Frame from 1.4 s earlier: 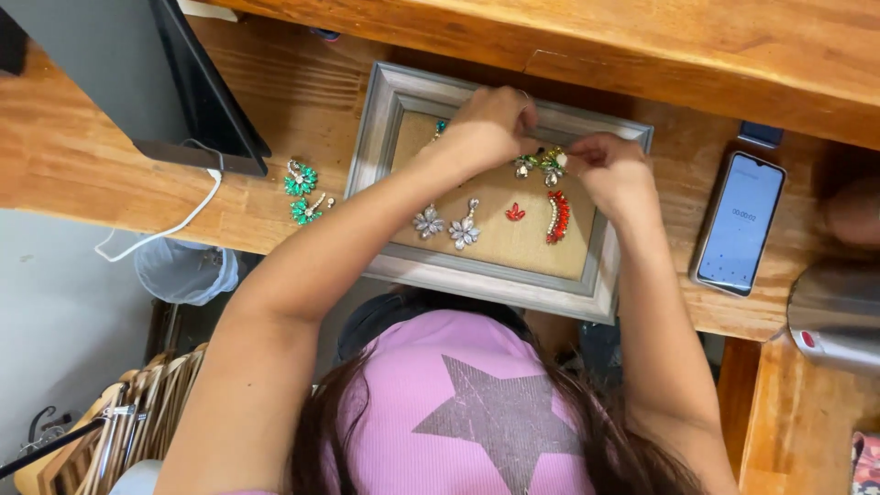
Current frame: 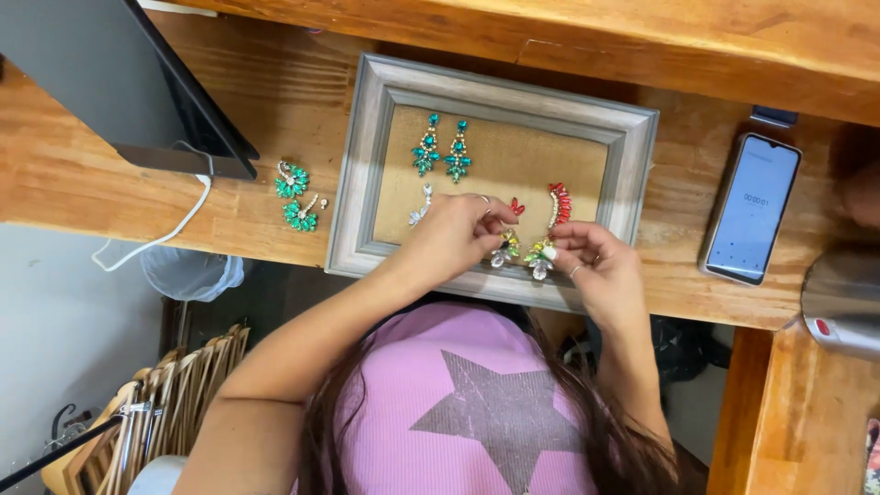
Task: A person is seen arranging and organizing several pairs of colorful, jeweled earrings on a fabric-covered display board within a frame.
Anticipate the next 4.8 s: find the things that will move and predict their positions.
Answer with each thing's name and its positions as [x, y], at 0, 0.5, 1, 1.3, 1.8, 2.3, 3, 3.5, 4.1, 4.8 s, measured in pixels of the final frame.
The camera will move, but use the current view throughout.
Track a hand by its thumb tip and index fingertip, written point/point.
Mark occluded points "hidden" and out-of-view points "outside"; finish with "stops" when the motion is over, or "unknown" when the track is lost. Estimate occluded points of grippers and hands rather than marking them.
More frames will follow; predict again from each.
yellow-green jeweled earring with clear drop: [505, 250] [510, 239] [521, 208] [522, 155] [527, 154] hidden hidden [527, 158] [527, 155] [521, 159]
yellow-green jeweled earring with clear drop: [540, 258] [537, 251] [554, 224] [560, 158] [555, 159] [552, 159] [551, 163] [561, 161] [567, 162] [557, 165]
left hand: [497, 241]/[512, 220] [503, 231]/[511, 216] [514, 197]/[527, 180] [513, 150]/[527, 136] [518, 141]/[530, 131] [520, 148]/[521, 140] [524, 187]/[537, 139] [516, 178]/[557, 117] [519, 181]/[548, 103] [513, 179]/[541, 123]
right hand: [552, 252]/[558, 226] [551, 249]/[560, 236] [567, 214]/[585, 199] [571, 151]/[581, 135] [568, 152]/[572, 140] [571, 154]/[568, 144] [545, 187]/[556, 141] [559, 189]/[557, 135] [559, 189]/[572, 139] [553, 187]/[562, 149]

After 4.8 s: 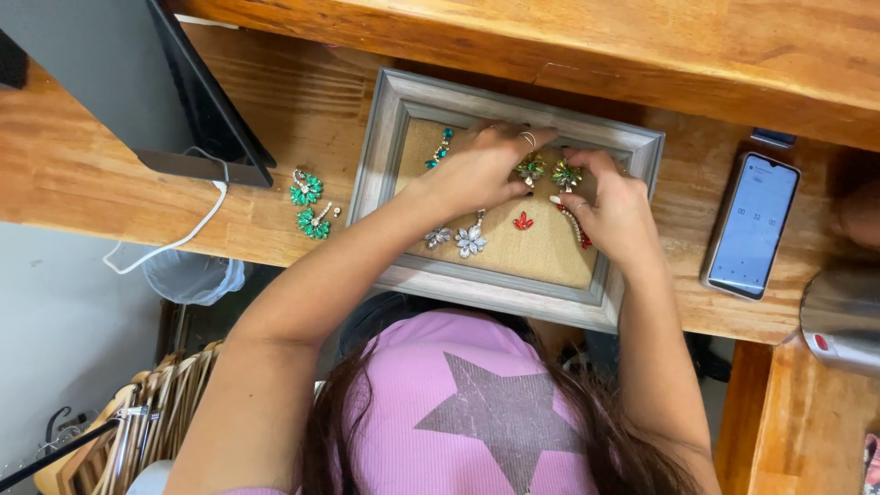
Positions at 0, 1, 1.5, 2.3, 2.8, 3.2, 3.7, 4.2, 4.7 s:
curved red jeweled earring: [576, 227] [576, 227] [576, 227] [573, 225] [561, 234] [562, 228] [561, 228] [559, 237] hidden
left hand: [522, 189]/[550, 135] [525, 193]/[540, 169] [550, 252]/[571, 179] [551, 285]/[568, 182] [530, 344]/[536, 242] [550, 342]/[562, 250] [548, 337]/[563, 244] [545, 336]/[562, 233] [471, 227]/[446, 128]
right hand: [561, 197]/[570, 161] [560, 198]/[563, 164] [570, 240]/[603, 218] [579, 229]/[583, 233] [572, 243]/[572, 251] [573, 250]/[569, 253] [572, 248]/[566, 257] [589, 248]/[584, 259] [481, 193]/[488, 138]

